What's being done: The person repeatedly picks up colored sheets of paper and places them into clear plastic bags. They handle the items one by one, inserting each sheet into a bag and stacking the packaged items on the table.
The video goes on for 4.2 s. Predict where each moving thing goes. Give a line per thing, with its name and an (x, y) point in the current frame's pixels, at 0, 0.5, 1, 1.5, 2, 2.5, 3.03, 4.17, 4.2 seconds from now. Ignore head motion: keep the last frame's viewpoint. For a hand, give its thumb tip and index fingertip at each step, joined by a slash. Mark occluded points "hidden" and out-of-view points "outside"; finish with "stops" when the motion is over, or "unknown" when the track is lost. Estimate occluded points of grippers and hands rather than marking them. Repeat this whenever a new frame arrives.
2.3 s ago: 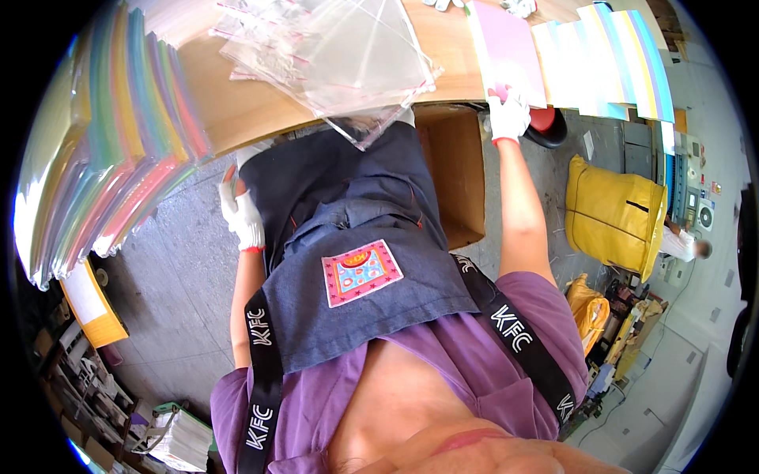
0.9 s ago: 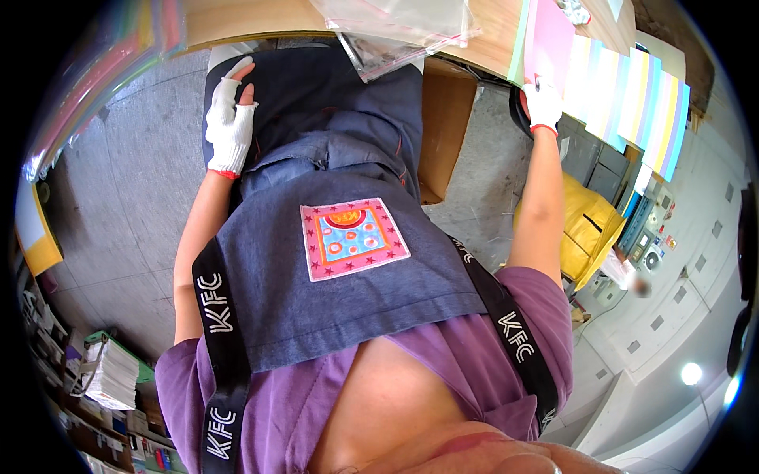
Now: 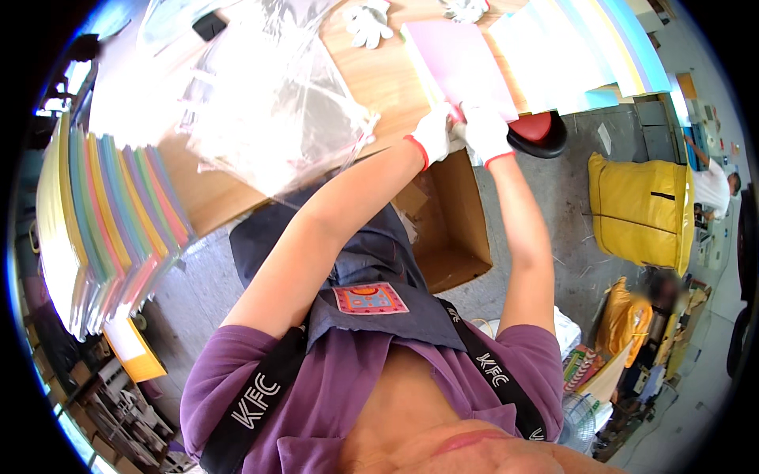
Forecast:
pink paper stack: (460, 68) (458, 68) (463, 78) (337, 205) (326, 158) (312, 152) (289, 125) stops
clear plastic bag: (291, 118) (291, 118) (289, 111) (271, 100) (265, 93) (259, 119) (275, 117) (293, 138) (293, 138)
left hand: (447, 96)/(450, 111) (438, 131)/(427, 121) (266, 156)/(260, 134) (236, 164)/(236, 153) (239, 166)/(239, 155) (266, 164)/(265, 153) (309, 191)/(316, 191) (275, 226)/(282, 228) (275, 227)/(282, 229)
right hand: (459, 126)/(465, 107) (512, 102)/(490, 100) (507, 121)/(494, 108) (412, 199)/(396, 187) (381, 175)/(372, 173) (367, 172)/(363, 175) (328, 166)/(328, 161) (303, 196)/(300, 183) (298, 209)/(297, 197)

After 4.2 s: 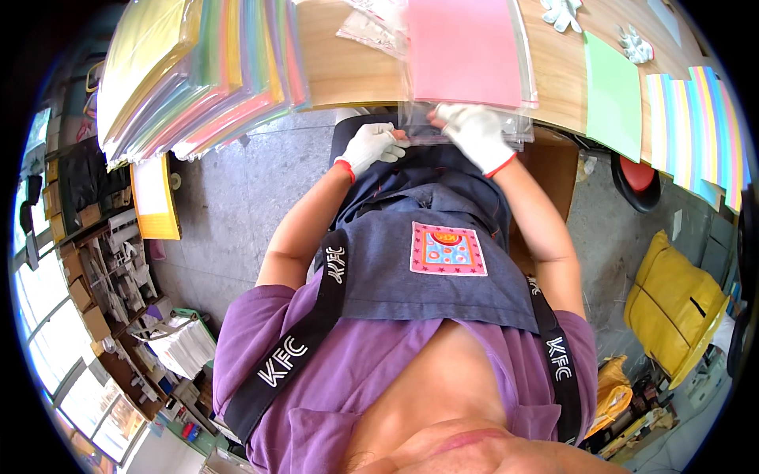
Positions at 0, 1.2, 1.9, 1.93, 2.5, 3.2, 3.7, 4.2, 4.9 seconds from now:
pink paper stack: (465, 47) (465, 48) (461, 81) (461, 83) (458, 82) (203, 3) (125, 52) stops
clear plastic bag: (465, 62) (467, 60) (460, 84) (461, 85) (458, 82) (198, 5) (125, 52) stops
clear plastic bag: hidden hidden hidden hidden hidden hidden (421, 50) (463, 51) (472, 49)
left hand: (399, 133)/(404, 139) (402, 125)/(426, 121) (394, 130)/(398, 136) (395, 128)/(400, 134) (399, 120)/(396, 117) (122, 129)/(127, 103) (139, 181)/(134, 173) (452, 116)/(450, 84) (417, 65)/(417, 52)
right hand: (439, 127)/(443, 116) (520, 135)/(522, 110) (517, 148)/(515, 154) (518, 146)/(515, 153) (513, 127)/(511, 138) outside outside (624, 134)/(611, 132) (618, 147)/(611, 139)

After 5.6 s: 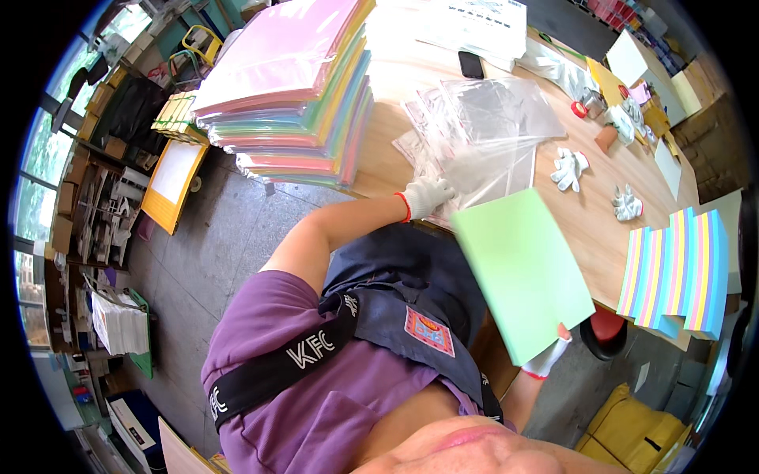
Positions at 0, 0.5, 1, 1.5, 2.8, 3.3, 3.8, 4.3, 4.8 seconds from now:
green paper stack: (522, 270) (472, 267) (482, 245) (477, 235) (478, 185) (475, 189) (475, 189) (476, 192) (472, 201)
clear plastic bag: (489, 175) (476, 181) (472, 180) (462, 194) (470, 197) (469, 200) (468, 200) (475, 207) (474, 207)
left hand: (437, 207)/(445, 195) (416, 199)/(426, 193) (421, 192)/(428, 181) (436, 227)/(438, 219) (432, 267)/(438, 267) (408, 248)/(412, 253) (400, 247)/(403, 253) (406, 242)/(436, 238) (403, 250)/(412, 242)
right hand: (560, 324)/(549, 302) (516, 303)/(506, 290) (515, 292)/(505, 290) (503, 284)/(496, 276) (479, 245)/(479, 236) (427, 255)/(428, 251) (499, 259)/(494, 267) (512, 298)/(536, 281) (486, 274)/(487, 267)

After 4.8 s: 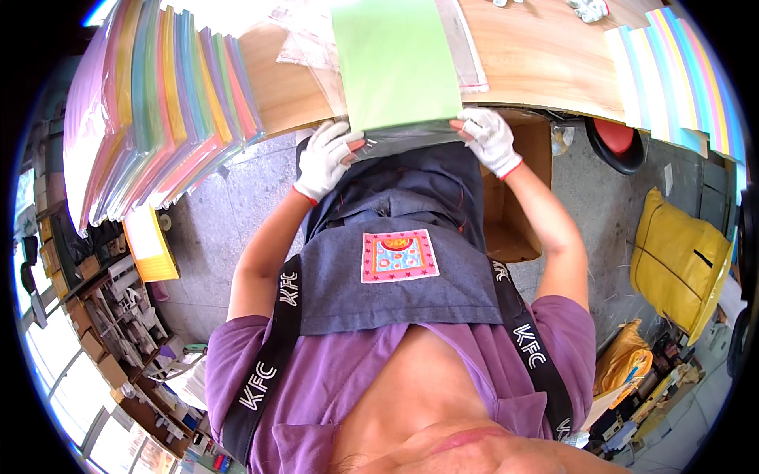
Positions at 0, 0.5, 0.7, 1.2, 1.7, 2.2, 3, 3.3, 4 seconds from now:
green paper stack: (396, 63) (398, 75) (402, 75) (326, 25) (83, 126) (97, 115) (114, 145) (86, 176) hidden
clear plastic bag: (396, 71) (398, 75) (402, 75) (323, 26) (79, 133) (91, 122) (117, 142) (88, 174) hidden
pile of bagged colored paper: (164, 118) (164, 118) (164, 118) (164, 118) (164, 118) (164, 118) (174, 140) (173, 135) (153, 65)
left hand: (354, 156)/(359, 142) (341, 118)/(346, 115) (346, 116)/(355, 120) (272, 125)/(256, 118) (67, 224)/(71, 196) (70, 218)/(71, 193) (211, 157)/(220, 151) (213, 140)/(216, 139) (159, 94)/(179, 80)
right hand: (461, 132)/(457, 124) (463, 110)/(457, 114) (462, 96)/(462, 119) (422, 82)/(410, 57) (102, 88)/(140, 65) (106, 58)/(125, 39) (262, 120)/(261, 123) (250, 107)/(251, 107) (215, 49)/(216, 54)

